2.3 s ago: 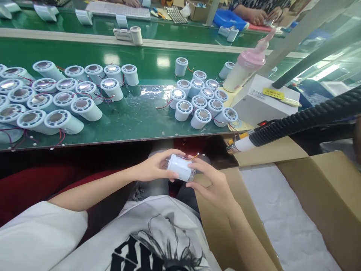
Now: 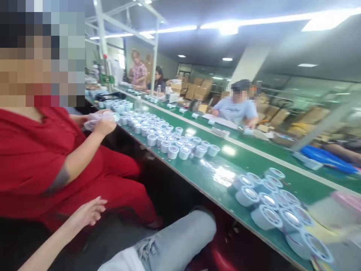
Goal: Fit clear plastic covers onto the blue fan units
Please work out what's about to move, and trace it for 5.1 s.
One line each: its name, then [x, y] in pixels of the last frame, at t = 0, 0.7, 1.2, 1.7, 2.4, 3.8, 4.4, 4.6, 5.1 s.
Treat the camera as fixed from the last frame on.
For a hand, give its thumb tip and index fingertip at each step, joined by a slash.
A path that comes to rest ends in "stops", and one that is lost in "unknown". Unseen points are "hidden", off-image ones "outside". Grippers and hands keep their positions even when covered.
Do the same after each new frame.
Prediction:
light blue fan unit with wires: [184, 152] [186, 150] [202, 221] [213, 225] [220, 233] [219, 243] [219, 246] [219, 240] [220, 244]
clear plastic cover: hidden hidden [233, 224] [229, 230] [230, 231] [229, 240] [228, 243] [228, 238] [228, 238]
left hand: [121, 187]/[120, 193] [193, 156]/[191, 150] [222, 212]/[217, 219] [221, 238]/[229, 220] [221, 234]/[233, 220] [213, 243]/[235, 226] [213, 243]/[235, 227] [217, 239]/[232, 222] [211, 241]/[234, 224]

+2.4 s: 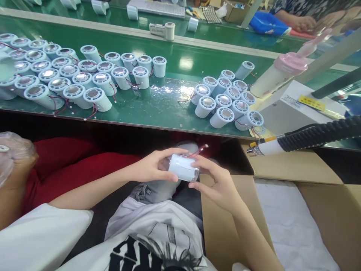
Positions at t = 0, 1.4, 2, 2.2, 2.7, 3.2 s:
light blue fan unit with wires: [182, 167] [182, 176] [183, 178] [182, 174] [182, 180] [184, 181]
clear plastic cover: [187, 169] [187, 179] [187, 180] [186, 176] [185, 182] [188, 183]
left hand: [178, 181]/[188, 153] [173, 194]/[190, 162] [172, 196]/[190, 166] [175, 191]/[187, 160] [169, 198]/[188, 164] [181, 199]/[190, 162]
right hand: [189, 183]/[190, 164] [196, 169]/[192, 171] [198, 163]/[180, 185] [196, 170]/[190, 171] [191, 196]/[189, 169] [199, 179]/[187, 172]

